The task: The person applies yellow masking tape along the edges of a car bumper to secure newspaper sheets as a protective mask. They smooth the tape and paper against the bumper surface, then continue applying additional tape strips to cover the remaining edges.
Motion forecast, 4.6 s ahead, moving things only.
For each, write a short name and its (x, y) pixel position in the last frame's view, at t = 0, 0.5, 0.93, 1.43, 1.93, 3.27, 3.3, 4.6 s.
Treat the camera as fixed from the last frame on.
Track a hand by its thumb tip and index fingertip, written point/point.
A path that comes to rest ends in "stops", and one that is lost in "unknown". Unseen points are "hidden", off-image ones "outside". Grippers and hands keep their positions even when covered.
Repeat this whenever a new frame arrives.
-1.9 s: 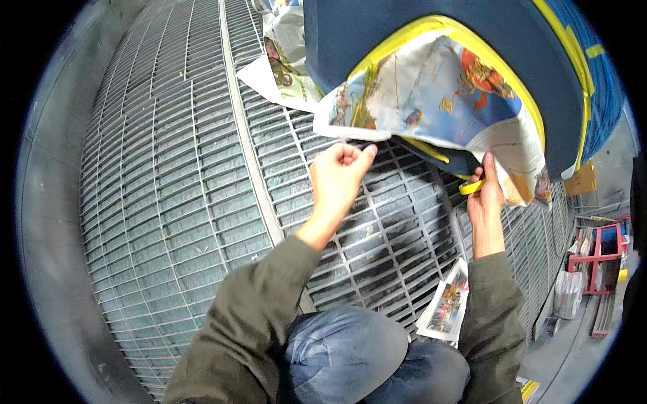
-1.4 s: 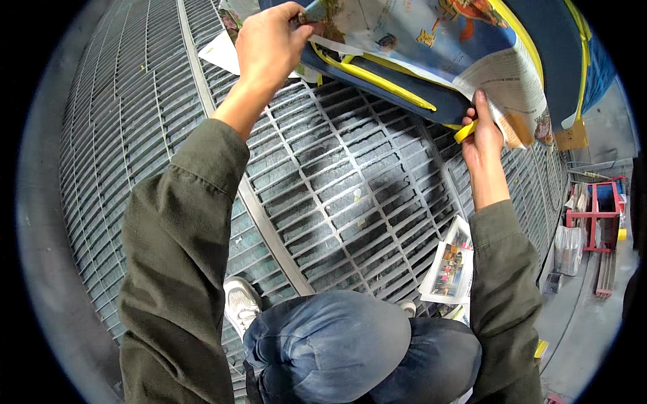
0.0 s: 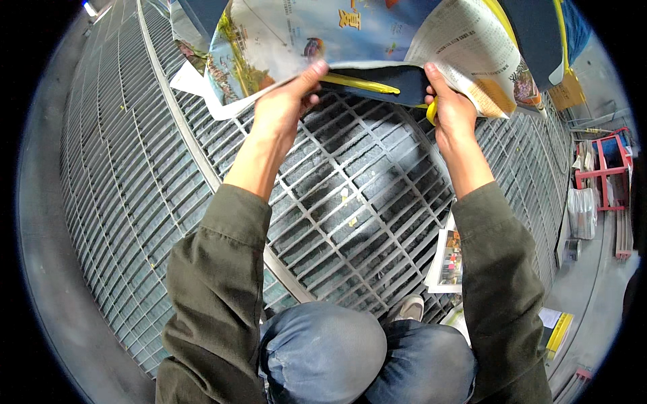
roll of yellow masking tape: (432, 112) (424, 106) (412, 124) (397, 148) (401, 170) (418, 138) (418, 138) (415, 118)
newspaper sheet with blue advert: (374, 38) (372, 30) (382, 31) (386, 46) stops
left hand: (323, 65)/(316, 64) (315, 39)/(310, 44) (357, 73)/(353, 83) (393, 155)/(384, 132) (370, 154)/(364, 154) (357, 103)/(343, 95) (358, 98)/(346, 93) (369, 80)/(379, 81)
right hand: (426, 64)/(429, 71) (425, 58)/(427, 69) (421, 65)/(428, 69) (408, 158)/(403, 117) (392, 165)/(386, 157) (395, 119)/(393, 118) (396, 118)/(392, 117) (401, 87)/(395, 91)

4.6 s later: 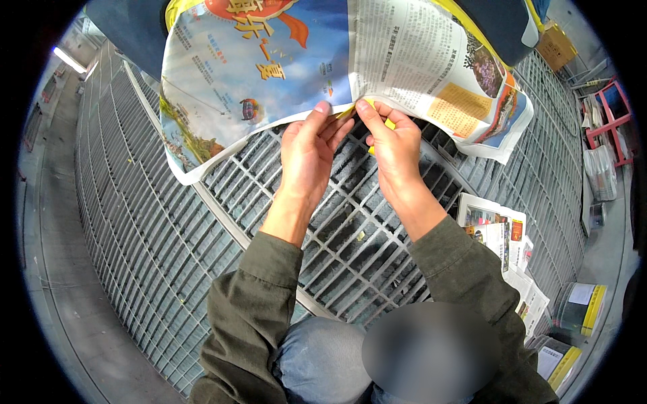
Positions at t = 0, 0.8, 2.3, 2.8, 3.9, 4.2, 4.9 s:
roll of yellow masking tape: (385, 129) (388, 132) hidden hidden (434, 153) (472, 183) (527, 85)
newspaper sheet with blue advert: (346, 59) (343, 62) (337, 50) (337, 48) (345, 44) (328, 40) (297, 42)
left hand: (325, 106)/(339, 102) (338, 113)/(330, 101) (329, 77)/(325, 82) (328, 78)/(326, 88) (322, 82)/(325, 99) (354, 101)/(351, 100) (386, 83)/(384, 87)
right hand: (362, 102)/(360, 107) (363, 109)/(365, 101) (361, 73)/(378, 93) (361, 72)/(379, 70) (409, 139)/(414, 135) (469, 182)/(465, 158) (495, 78)/(498, 66)

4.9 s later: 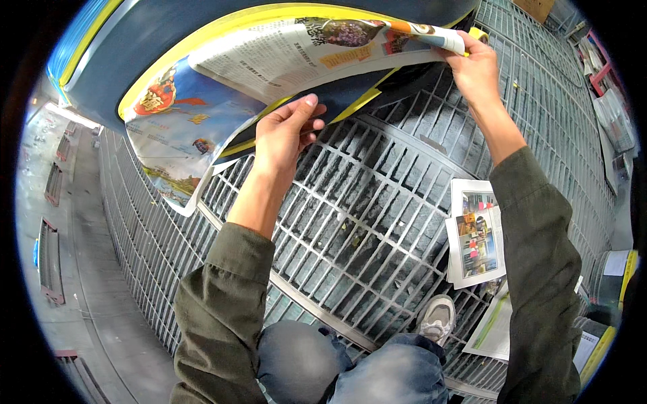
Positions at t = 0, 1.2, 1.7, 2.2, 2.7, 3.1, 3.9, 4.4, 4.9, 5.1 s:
roll of yellow masking tape: (474, 39) (480, 50) (434, 89) (453, 88) (472, 88) (471, 84) (468, 85) (468, 71) (456, 63) (448, 56)
left hand: (309, 98)/(316, 100) (348, 84)/(361, 86) (343, 63)/(348, 57) (332, 69)/(336, 68) (327, 78)/(332, 76) (328, 86)/(334, 84) (312, 92)/(324, 88) (331, 92)/(337, 88) (315, 78)/(317, 75) (321, 82)/(323, 79)
right hand: (434, 46)/(433, 32) (446, 79)/(442, 65) (405, 71)/(404, 59) (379, 48)/(381, 36) (433, 82)/(457, 51) (441, 79)/(439, 76) (455, 60)/(449, 68) (441, 59)/(436, 64) (425, 59)/(425, 52) (416, 56)/(421, 46)

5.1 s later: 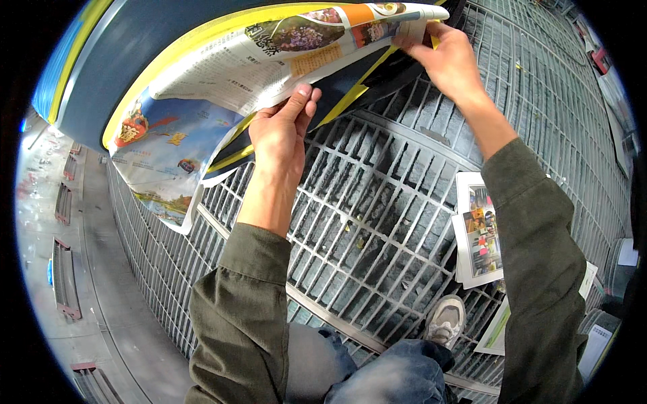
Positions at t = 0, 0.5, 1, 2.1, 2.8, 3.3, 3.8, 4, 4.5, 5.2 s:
roll of yellow masking tape: (436, 40) (435, 20) (430, 16) (456, 57) (462, 97) (453, 66) (430, 121) (400, 125) (410, 133) (395, 126)
left hand: (298, 87)/(300, 83) (287, 83)/(291, 79) (287, 76)/(293, 76) (321, 67)/(325, 62) (331, 111)/(339, 110) (325, 73)/(332, 70) (302, 96)/(309, 95) (294, 98)/(298, 96) (307, 121)/(307, 120) (261, 107)/(267, 122)
right hand: (399, 44)/(405, 33) (406, 43)/(401, 32) (402, 38)/(401, 31) (408, 67)/(417, 63) (426, 95)/(422, 87) (416, 80)/(419, 66) (402, 100)/(400, 98) (372, 102)/(372, 99) (397, 102)/(394, 104) (373, 96)/(375, 98)

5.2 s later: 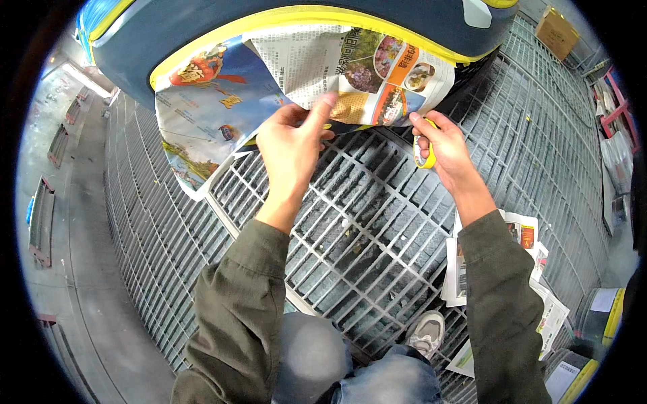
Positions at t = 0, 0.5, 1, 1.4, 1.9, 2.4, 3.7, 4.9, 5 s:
roll of yellow masking tape: (425, 146) (450, 141) (435, 162) (431, 158) (438, 138) (445, 149) (467, 84) (433, 132) (431, 133)
newspaper sheet with blue advert: (278, 86) (279, 83) (269, 83) (260, 80) (263, 83) (262, 83) (257, 79) (258, 86) (258, 86)
left hand: (327, 96)/(321, 112) (328, 97)/(329, 105) (344, 107)/(343, 114) (341, 110)/(343, 116) (335, 104)/(340, 109) (341, 101)/(340, 101) (340, 80)/(325, 83) (386, 89)/(385, 82) (386, 92)/(386, 84)
right hand: (415, 117)/(413, 119) (441, 120)/(441, 123) (413, 135)/(409, 141) (419, 118)/(412, 126) (428, 121)/(431, 115) (443, 102)/(426, 110) (430, 70)/(442, 79) (452, 132)/(445, 105) (448, 132)/(442, 104)

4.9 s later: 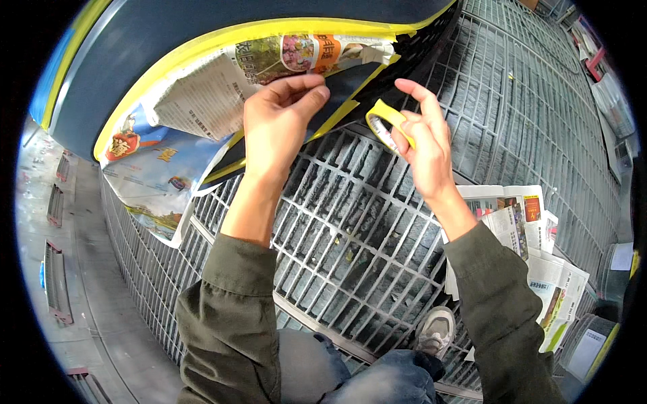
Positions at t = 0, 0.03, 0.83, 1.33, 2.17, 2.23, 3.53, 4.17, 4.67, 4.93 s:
roll of yellow masking tape: (389, 126) (385, 128) (413, 92) (400, 69) (397, 55) (398, 55) (417, 171) (345, 153) (320, 147) (276, 130)
newspaper sheet with blue advert: (194, 125) (194, 125) (194, 125) (194, 125) (194, 125) (194, 125) (194, 125) (202, 112) (209, 109) (211, 108)
left hand: (321, 92)/(320, 83) (321, 96)/(322, 85) (322, 89)/(313, 91) (320, 77)/(308, 85) (314, 80)/(304, 91) (315, 82)/(305, 93) (344, 126)/(354, 81) (241, 112)/(244, 116) (229, 126)/(224, 120) (230, 130)/(223, 122)
right hand: (411, 121)/(398, 90) (405, 123)/(394, 90) (390, 87)/(400, 91) (378, 66)/(395, 65) (377, 56)/(393, 48) (377, 57)/(392, 49) (421, 141)/(409, 143) (340, 150)/(337, 144) (317, 150)/(315, 140) (273, 136)/(273, 123)

